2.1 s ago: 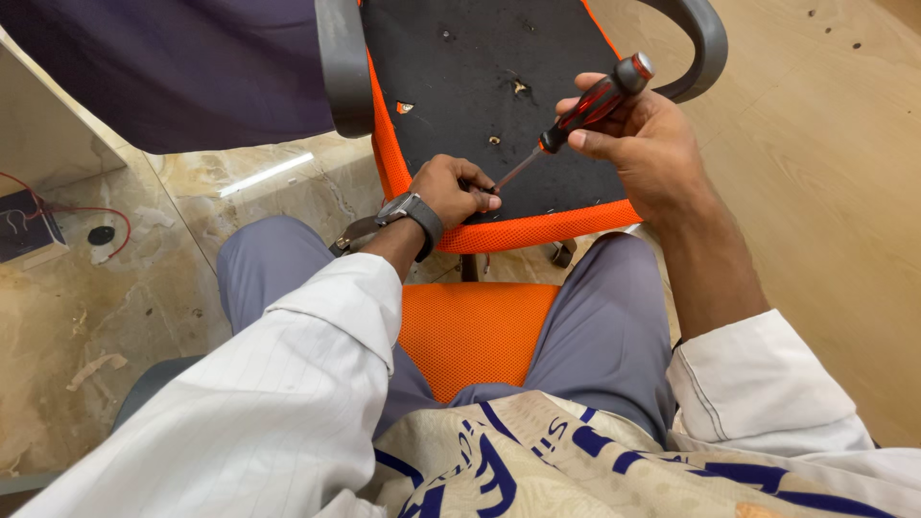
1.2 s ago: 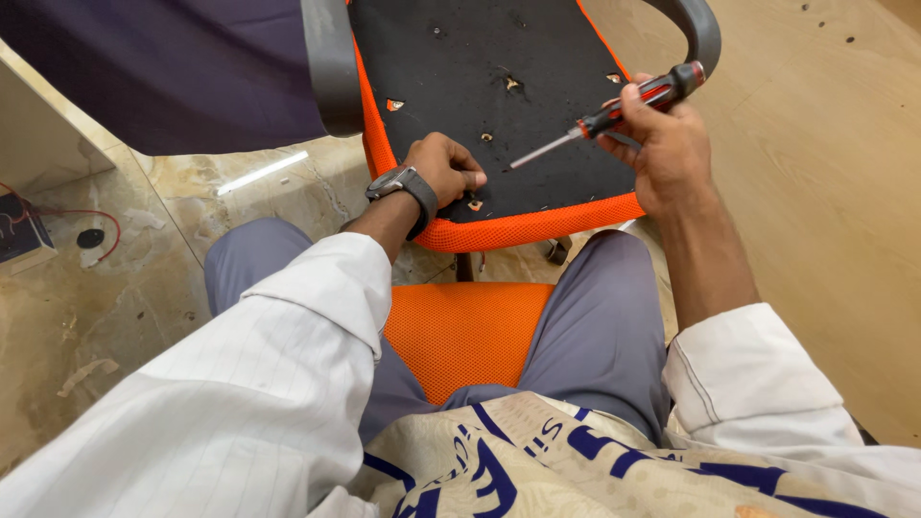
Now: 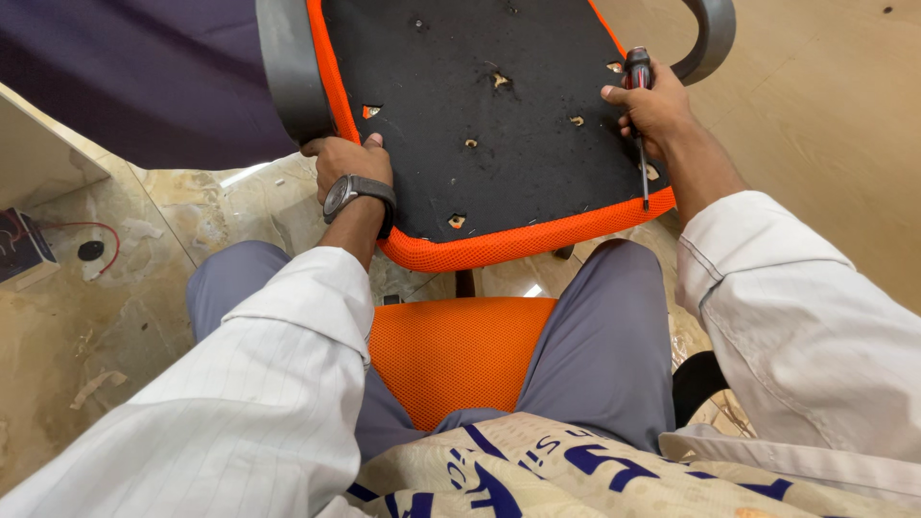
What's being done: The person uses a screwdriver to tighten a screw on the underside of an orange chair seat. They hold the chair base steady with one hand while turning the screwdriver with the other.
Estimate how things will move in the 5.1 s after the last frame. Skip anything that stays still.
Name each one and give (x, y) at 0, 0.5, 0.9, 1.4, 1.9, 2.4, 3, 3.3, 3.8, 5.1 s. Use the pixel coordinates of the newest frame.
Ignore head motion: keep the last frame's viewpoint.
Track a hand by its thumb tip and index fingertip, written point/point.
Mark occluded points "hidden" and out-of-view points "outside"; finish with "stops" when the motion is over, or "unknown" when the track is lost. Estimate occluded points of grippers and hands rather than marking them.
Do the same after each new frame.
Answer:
red and black screwdriver: (639, 115) (708, 117) (700, 103) (728, 117) (772, 210) (768, 221) (756, 188) (738, 168) (740, 202) (648, 166)
orange seat cushion with black underside: (492, 104) (499, 102) (502, 94) (499, 109) (502, 126) (500, 123) (517, 101) (507, 83) (513, 104) (523, 125)
office chair with grey armrests: (715, 29) (715, 29) (716, 25) (735, 40) (760, 113) (771, 133) (769, 105) (745, 83) (759, 119) (785, 154)
left hand: (376, 137)/(296, 153) (396, 147)/(372, 147) (562, 208)/(516, 162) (555, 259)/(584, 196) (531, 280)/(559, 209) (615, 308)/(616, 254) (606, 272)/(615, 219) (599, 205)/(586, 186) (570, 202)/(585, 178) (546, 208)/(556, 188)
right hand: (605, 94)/(630, 69) (689, 90)/(741, 77) (697, 56)/(713, 65) (707, 67)/(749, 84) (743, 169)/(772, 178) (735, 173)/(767, 177) (729, 131)/(761, 155) (700, 114)/(758, 132) (700, 156)/(773, 160) (629, 128)/(652, 106)

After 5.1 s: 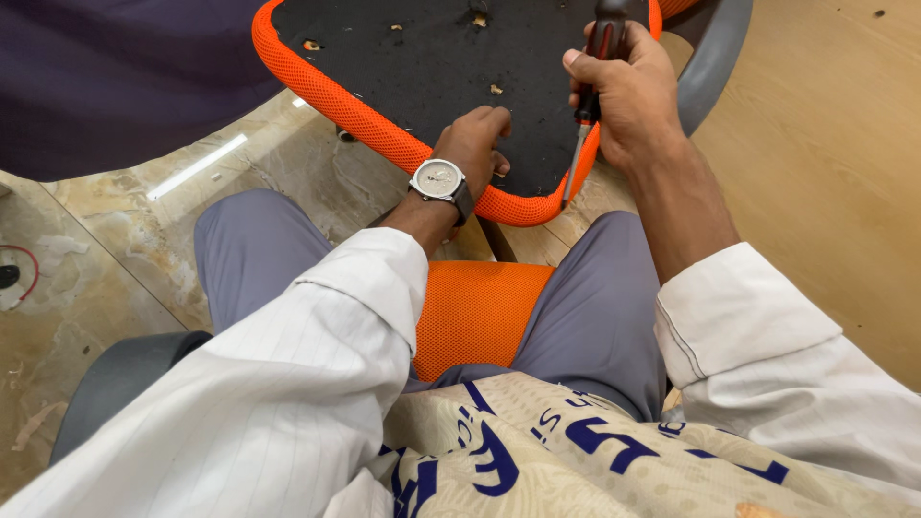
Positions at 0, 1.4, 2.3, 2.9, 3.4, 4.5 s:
red and black screwdriver: (590, 98) (595, 83) (597, 81) (615, 62) (591, 62) (597, 77)
left hand: (495, 155)/(503, 133) (504, 167)/(511, 150) (504, 159)/(513, 140) (507, 163)/(505, 149) (516, 166)/(509, 148) (516, 157)/(516, 144)
right hand: (569, 59)/(589, 35) (584, 73)/(611, 40) (595, 66)/(620, 32) (615, 33)/(652, 7) (569, 42)/(630, 8) (607, 63)/(643, 16)

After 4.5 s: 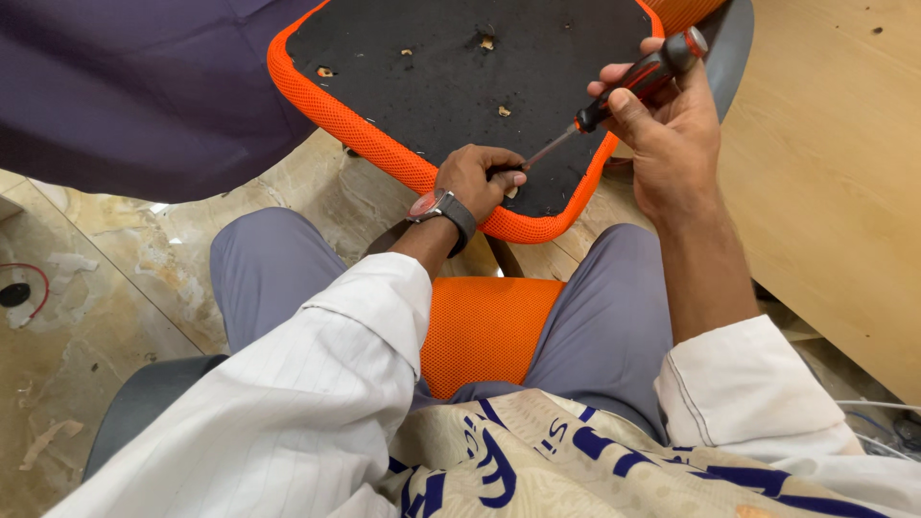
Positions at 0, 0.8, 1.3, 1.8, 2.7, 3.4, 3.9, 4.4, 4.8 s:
red and black screwdriver: (607, 105) (611, 113) (601, 109) (608, 121) (610, 118) (609, 129) (608, 113) (613, 137) (612, 142)
right hand: (617, 92)/(651, 47) (608, 95)/(640, 85) (600, 88)/(631, 65) (633, 98)/(667, 61) (634, 88)/(649, 75) (631, 119)/(653, 90) (622, 111)/(647, 73) (622, 134)/(650, 108) (625, 130)/(666, 108)

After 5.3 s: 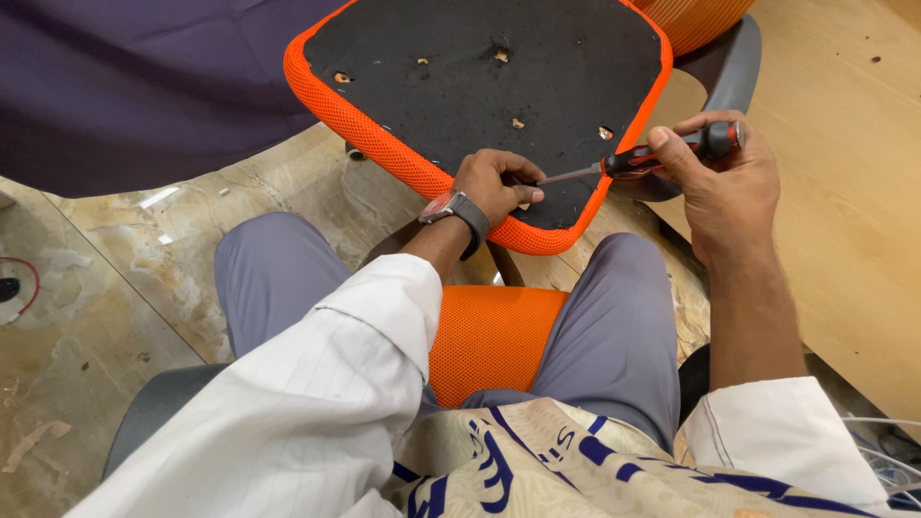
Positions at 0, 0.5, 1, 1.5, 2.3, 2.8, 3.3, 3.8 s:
right hand: (662, 133)/(683, 124) (656, 138)/(680, 123) (664, 135)/(699, 105) (674, 141)/(703, 97) (658, 132)/(695, 94) (657, 123)/(685, 117) (658, 119)/(694, 99) (662, 101)/(687, 113)

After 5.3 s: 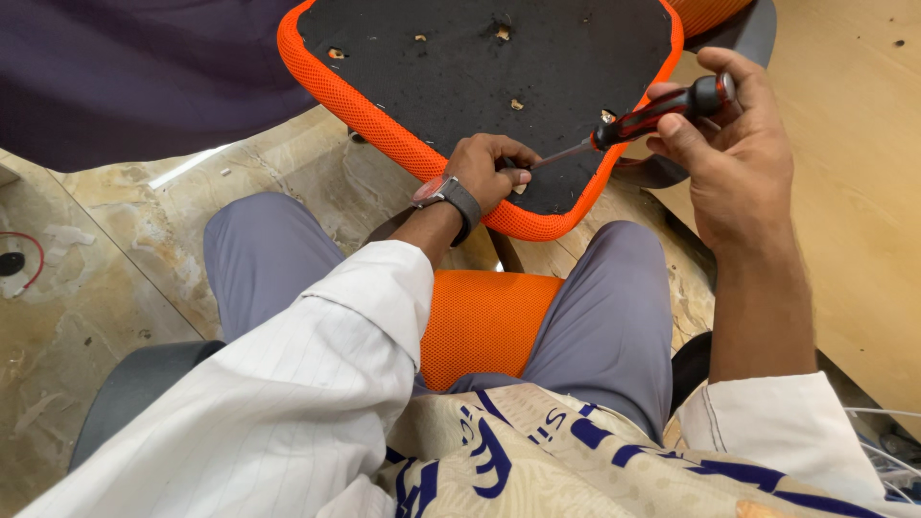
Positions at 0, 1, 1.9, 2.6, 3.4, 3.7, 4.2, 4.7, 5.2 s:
red and black screwdriver: (627, 127) (622, 145) (620, 132) (616, 138) (621, 143) (624, 148) (606, 160) (628, 141) (624, 140)
right hand: (667, 116)/(702, 67) (661, 138)/(685, 80) (652, 119)/(671, 92) (658, 140)/(665, 79) (653, 141)/(667, 117) (659, 152)/(677, 90) (614, 154)/(661, 126) (659, 137)/(689, 85) (667, 128)/(681, 85)

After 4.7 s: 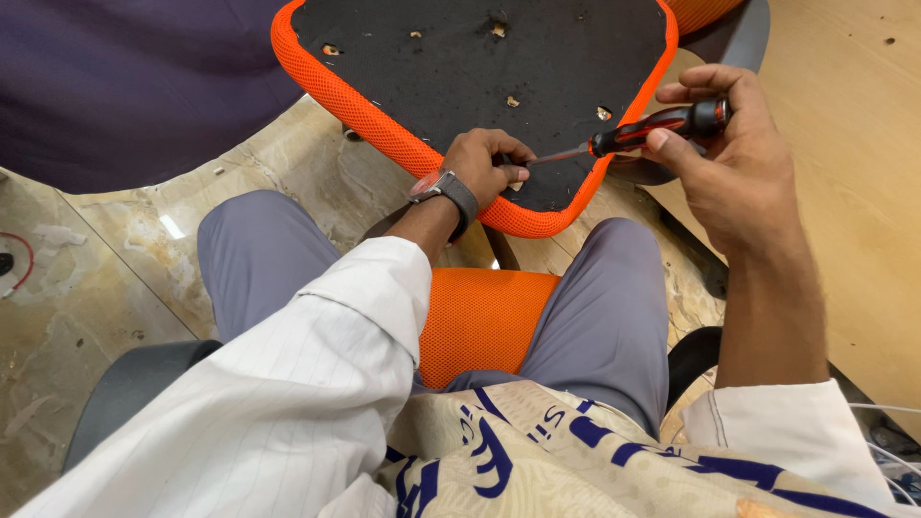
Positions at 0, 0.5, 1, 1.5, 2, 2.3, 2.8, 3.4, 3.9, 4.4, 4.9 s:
red and black screwdriver: (625, 138) (620, 136) (626, 134) (607, 128) (608, 130) (613, 138) (611, 132) (615, 138) (614, 140) (613, 143) (615, 152)
right hand: (655, 133)/(685, 82) (664, 125)/(677, 81) (670, 107)/(691, 83) (637, 126)/(657, 60) (645, 126)/(680, 67) (634, 121)/(666, 91) (623, 114)/(664, 82) (636, 114)/(683, 60) (625, 117)/(657, 103) (631, 122)/(657, 119) (647, 136)/(660, 127)

